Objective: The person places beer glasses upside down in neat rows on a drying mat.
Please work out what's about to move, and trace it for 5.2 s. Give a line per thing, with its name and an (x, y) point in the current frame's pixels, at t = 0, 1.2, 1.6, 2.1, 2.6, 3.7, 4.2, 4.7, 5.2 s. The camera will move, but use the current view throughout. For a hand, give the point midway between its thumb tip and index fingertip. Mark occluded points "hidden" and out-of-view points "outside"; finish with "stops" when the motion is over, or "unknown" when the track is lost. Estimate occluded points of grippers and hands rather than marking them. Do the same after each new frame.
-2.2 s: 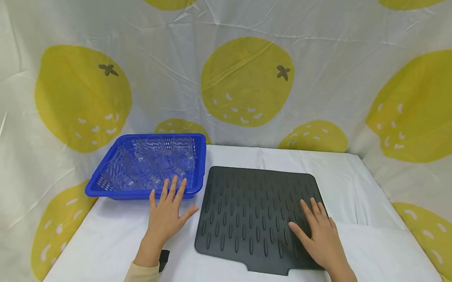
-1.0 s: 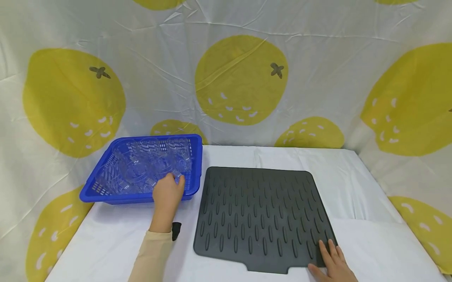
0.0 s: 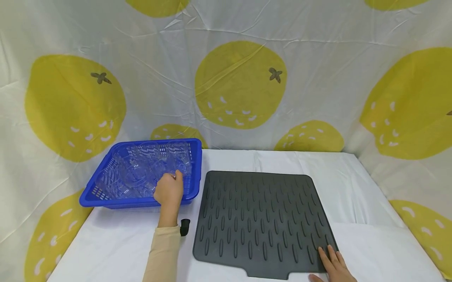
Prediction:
clear beer mug with handle: (165, 170) (175, 161) (189, 161) (204, 160) (215, 164) (238, 175) (240, 178) (242, 178) (251, 185)
left hand: (180, 178) (161, 171) (171, 169) (185, 166) (195, 169) (220, 175) (222, 177) (223, 180) (230, 190)

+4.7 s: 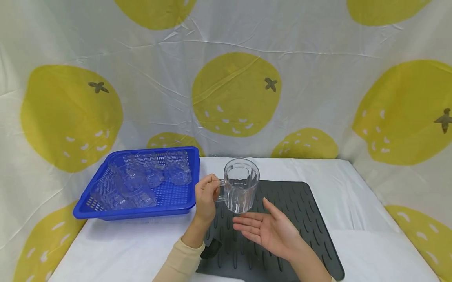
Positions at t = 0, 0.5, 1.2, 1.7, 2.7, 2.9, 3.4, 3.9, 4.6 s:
clear beer mug with handle: (241, 186) (250, 193) (262, 211) (261, 209) (258, 211) (259, 211) (264, 211) (282, 200) (297, 185)
left hand: (222, 188) (229, 198) (242, 210) (224, 189) (235, 193) (239, 196) (245, 198) (264, 189) (284, 174)
right hand: (258, 209) (256, 197) (263, 196) (267, 194) (267, 194) (267, 196) (271, 199) (289, 193) (304, 179)

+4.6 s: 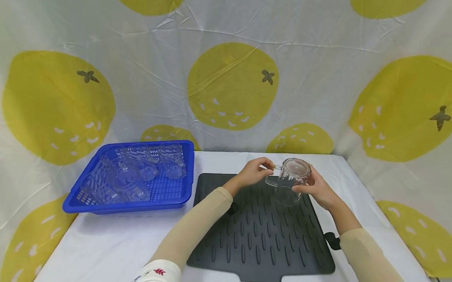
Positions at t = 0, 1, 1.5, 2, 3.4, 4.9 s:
left hand: (279, 171) (287, 164) (286, 168) (287, 169) (252, 167) (139, 187)
right hand: (300, 176) (306, 170) (306, 173) (307, 172) (326, 185) (305, 247)

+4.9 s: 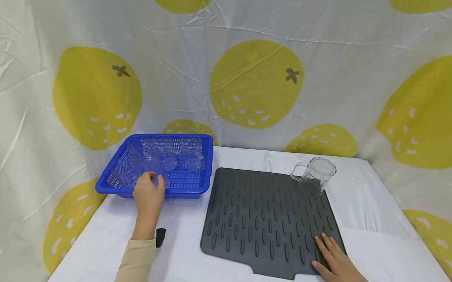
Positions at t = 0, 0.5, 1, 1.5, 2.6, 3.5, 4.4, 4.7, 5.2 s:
clear beer mug with handle: (148, 169) (149, 169) (152, 167) (162, 167) (179, 157) (211, 165) (236, 174) (242, 178) (248, 182)
left hand: (161, 176) (161, 180) (163, 182) (164, 171) (160, 163) (194, 165) (218, 170) (225, 173) (231, 175)
right hand: (319, 250) (319, 250) (319, 251) (320, 252) (320, 251) (320, 253) (320, 252) (320, 253) (304, 240)

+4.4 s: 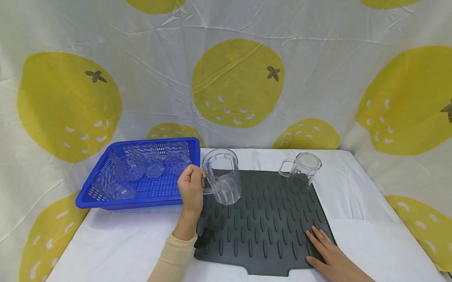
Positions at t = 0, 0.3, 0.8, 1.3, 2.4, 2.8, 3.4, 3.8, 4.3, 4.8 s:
clear beer mug with handle: (223, 177) (230, 181) (235, 184) (239, 185) (251, 207) (255, 209) (261, 204) stops
left hand: (204, 174) (212, 177) (218, 179) (222, 179) (233, 199) (238, 204) (231, 184) (232, 178) (241, 185) (244, 190)
right hand: (311, 246) (311, 247) (294, 236) (263, 213) (261, 194) (260, 197) (269, 188) (269, 185) (269, 189) (269, 194)

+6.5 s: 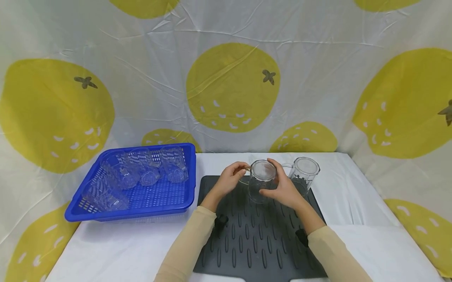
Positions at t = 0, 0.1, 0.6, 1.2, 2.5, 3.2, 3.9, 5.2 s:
left hand: (252, 169) (252, 169) (252, 166) (253, 167) (242, 164) (222, 183) (187, 197) (118, 203)
right hand: (269, 175) (269, 174) (268, 171) (268, 173) (278, 173) (288, 199) (299, 231) (306, 247)

